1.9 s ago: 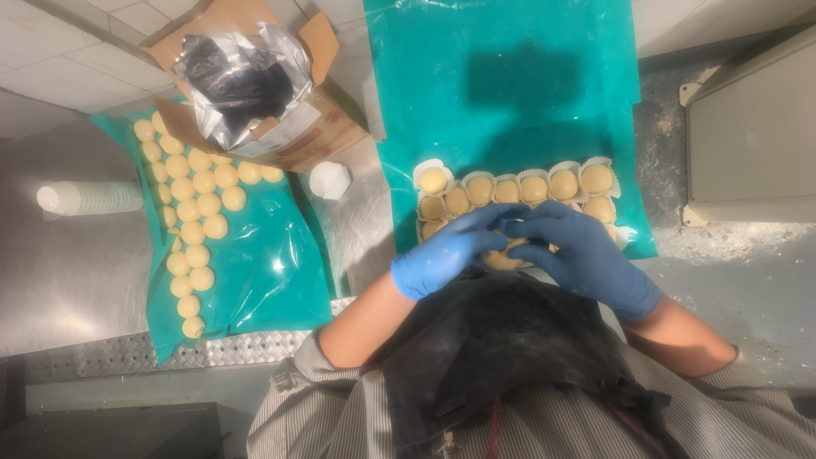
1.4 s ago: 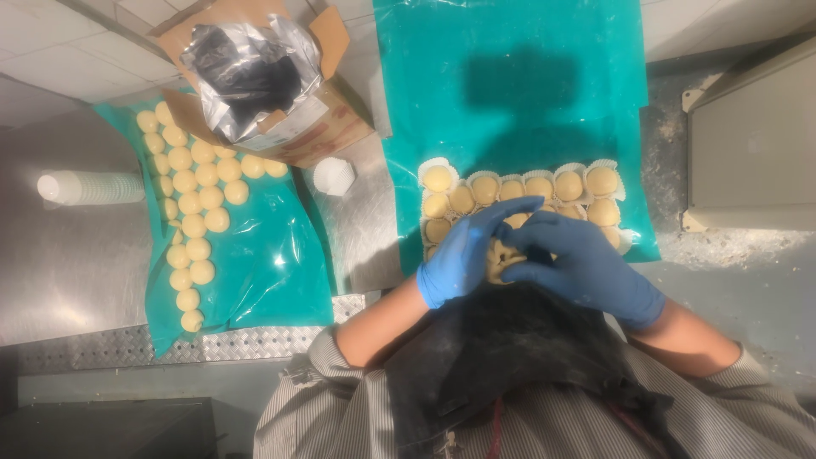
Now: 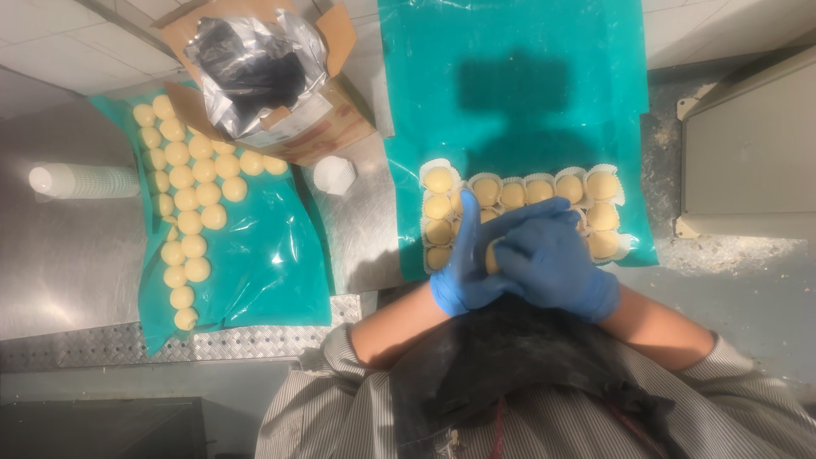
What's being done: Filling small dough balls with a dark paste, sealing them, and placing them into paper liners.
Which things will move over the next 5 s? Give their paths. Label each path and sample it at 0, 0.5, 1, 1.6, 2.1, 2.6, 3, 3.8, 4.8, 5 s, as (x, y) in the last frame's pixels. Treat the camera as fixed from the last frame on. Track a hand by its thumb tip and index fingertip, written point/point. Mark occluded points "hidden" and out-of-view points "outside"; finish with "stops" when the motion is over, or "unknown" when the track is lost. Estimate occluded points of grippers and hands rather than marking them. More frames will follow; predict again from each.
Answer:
filled dough ball: (497, 258) (499, 261) (503, 257) (518, 252) (485, 234) (485, 250) (457, 267) (459, 248) (588, 223) (569, 213)
white paper liner: (334, 175) (334, 175) (334, 175) (334, 175) (334, 175) (334, 175) (334, 175) (334, 175) (336, 184) (361, 179)
left hand: (484, 216)/(556, 202) (502, 240)/(536, 188) (462, 196)/(529, 187) (539, 249)/(548, 234) (487, 211)/(517, 181) (401, 204)/(497, 155) (343, 195)/(466, 135) (457, 190)/(409, 193) (318, 186)/(314, 185) (349, 191)/(337, 173)
right hand: (484, 289)/(503, 264) (488, 293)/(509, 258) (504, 287)/(504, 243) (543, 253)/(532, 215) (512, 282)/(516, 220) (457, 264)/(451, 228) (441, 283)/(428, 262) (422, 272)/(426, 224) (599, 234)/(588, 207) (576, 223)/(566, 205)

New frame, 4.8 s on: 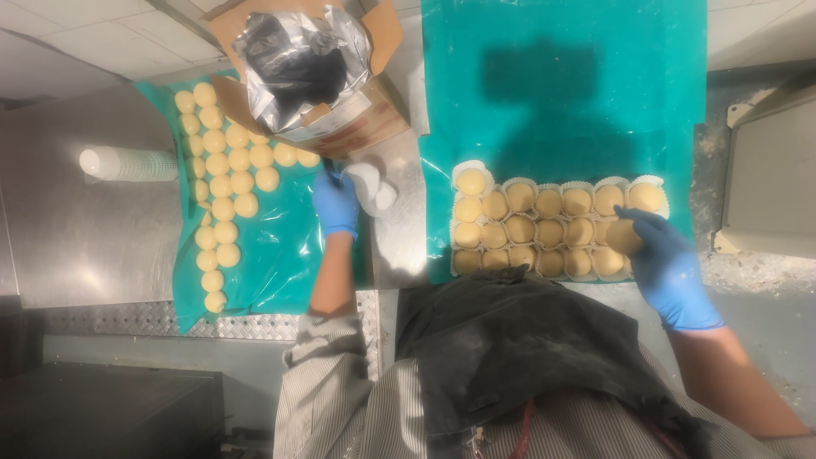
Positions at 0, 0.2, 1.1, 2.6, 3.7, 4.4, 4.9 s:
filled dough ball: (624, 236) (604, 225) (513, 193) (492, 181) stops
white paper liner: (363, 179) (389, 176) (519, 191) (490, 178) stops
pale dough ball: (216, 301) (216, 301) (216, 301) (216, 301) (202, 306) (161, 337) (360, 287)
left hand: (346, 180)/(342, 179) (377, 187)/(366, 169) (486, 184)/(505, 172) (462, 183)/(456, 168) (217, 301)/(214, 296) (182, 322)/(172, 330) (445, 255)/(432, 201)
right hand: (635, 249)/(626, 220) (612, 237)/(602, 216) (518, 205)/(538, 159) (500, 174)/(503, 166) (568, 193)/(563, 188) (580, 207)/(573, 203) (451, 266)/(440, 212)

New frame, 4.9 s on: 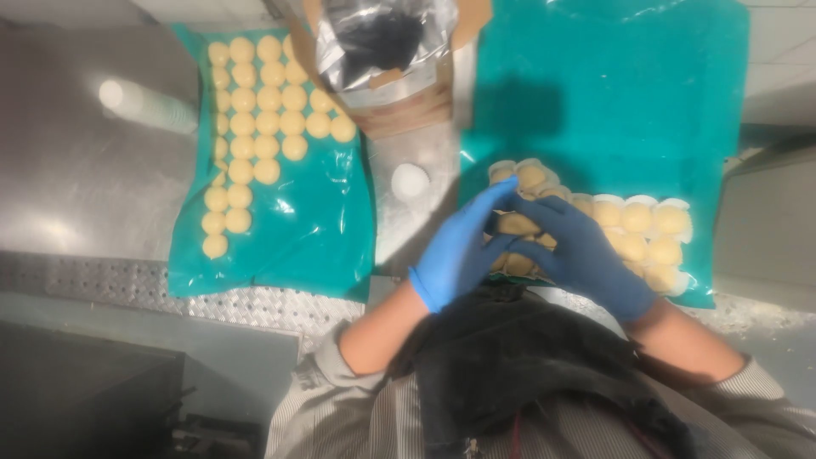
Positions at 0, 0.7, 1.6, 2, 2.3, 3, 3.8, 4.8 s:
pale dough ball: (513, 224) (621, 219) (629, 234) (625, 235) (641, 238) (650, 242) (628, 253) (412, 244)
left hand: (512, 237)/(512, 179) (579, 240)/(576, 221) (564, 244)/(567, 225) (567, 243)/(566, 227) (596, 252)/(589, 198) (566, 242)/(568, 226) (589, 252)/(579, 220) (427, 258)/(419, 234)
right hand: (512, 249)/(511, 194) (588, 225)/(586, 224) (579, 240)/(588, 216) (581, 240)/(585, 226) (598, 235)/(594, 240) (619, 226)/(620, 237) (581, 245)/(586, 244) (456, 248)/(465, 236)

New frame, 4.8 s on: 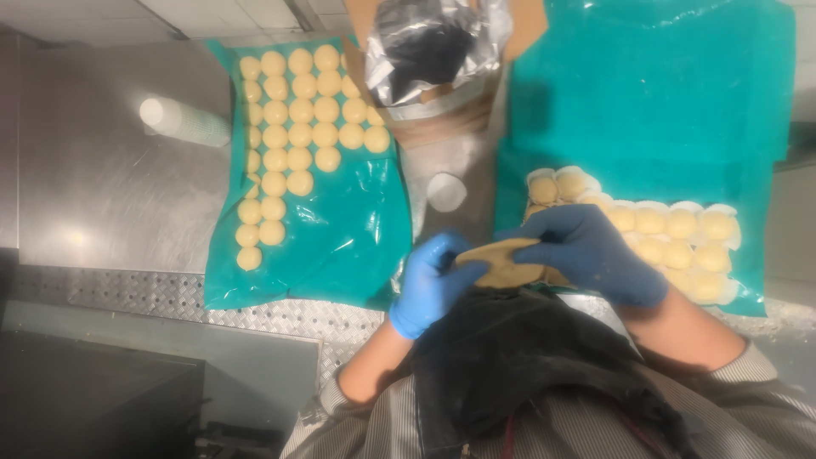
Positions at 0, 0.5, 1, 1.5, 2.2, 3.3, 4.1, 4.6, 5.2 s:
pale dough ball: (501, 263) (352, 249) (344, 263) (344, 213) (402, 107) (392, 114) (476, 197) (612, 222) (649, 235)
portion of dark filling: hidden hidden hidden hidden hidden (390, 115) (473, 198) (614, 219) (633, 233)
left hand: (489, 271)/(480, 246) (342, 245)/(355, 220) (334, 257)/(342, 240) (299, 219)/(345, 191) (353, 100)/(397, 76) (412, 119)/(372, 94) (461, 199)/(481, 168) (619, 221)/(622, 191) (655, 238)/(670, 232)
right hand: (516, 260)/(525, 247) (414, 77)/(408, 72) (449, 84)/(455, 57) (436, 67)/(436, 71) (397, 116)/(402, 118) (431, 46)/(405, 40) (530, 207)/(517, 180) (632, 220)/(634, 201) (669, 244)/(669, 226)

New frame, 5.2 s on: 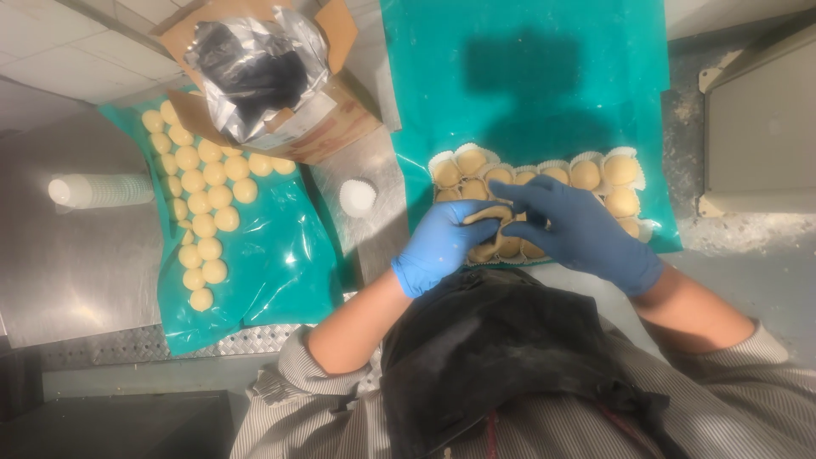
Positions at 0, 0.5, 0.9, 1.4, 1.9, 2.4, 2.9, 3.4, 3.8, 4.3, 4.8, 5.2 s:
pale dough ball: (490, 224) (495, 230) (502, 223) (497, 199) (513, 219) (523, 229) (525, 201) (529, 216) (526, 206) (532, 219) (530, 221) (529, 233)
portion of dark filling: (476, 225) (495, 231) (502, 221) (500, 201) (511, 215) (518, 207) (526, 199) hidden hidden hidden hidden hidden
left hand: (492, 227)/(510, 217) (502, 222)/(515, 221) (497, 204)/(505, 188) (496, 190)/(508, 157) (513, 216)/(530, 186) (512, 225)/(543, 194) (521, 202)/(540, 166) (524, 216)/(548, 192) (524, 202)/(544, 172) (524, 215)/(549, 197) (531, 215)/(548, 192) (522, 201)/(545, 181)
right hand: (508, 230)/(505, 212) (517, 239)/(521, 223) (522, 221)/(530, 218) (527, 213)/(524, 199) (529, 219)/(532, 205) (532, 243)/(530, 225) (544, 214)/(555, 207) (539, 228)/(540, 205) (544, 213)/(550, 206) (540, 232)/(542, 208) (541, 244)/(543, 227) (543, 257)/(553, 241)

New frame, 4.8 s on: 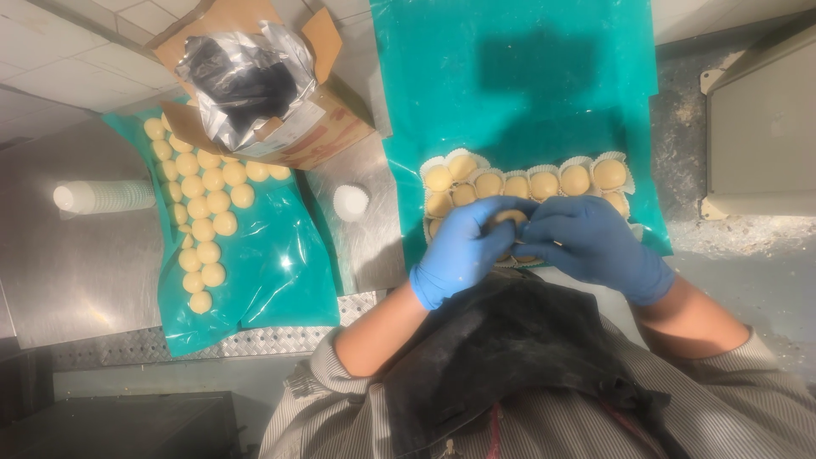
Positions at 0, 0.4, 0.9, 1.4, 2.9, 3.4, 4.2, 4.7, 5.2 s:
pale dough ball: (509, 227) (506, 239) (501, 269) (492, 250) (486, 232) (517, 245) (479, 244) (453, 243) (589, 212)
left hand: (508, 222)/(525, 198) (497, 208)/(520, 188) (517, 219)/(535, 227) (441, 185)/(524, 146) (482, 210)/(508, 214) (434, 206)/(519, 166) (353, 209)/(445, 123) (386, 175)/(436, 124) (364, 197)/(357, 192)
right hand: (521, 249)/(523, 233) (522, 262)/(532, 247) (518, 301)/(520, 277) (499, 260)/(513, 249) (614, 189)/(576, 188) (485, 276)/(495, 243) (447, 267)/(444, 230) (440, 262)/(432, 213) (591, 207)/(582, 185)

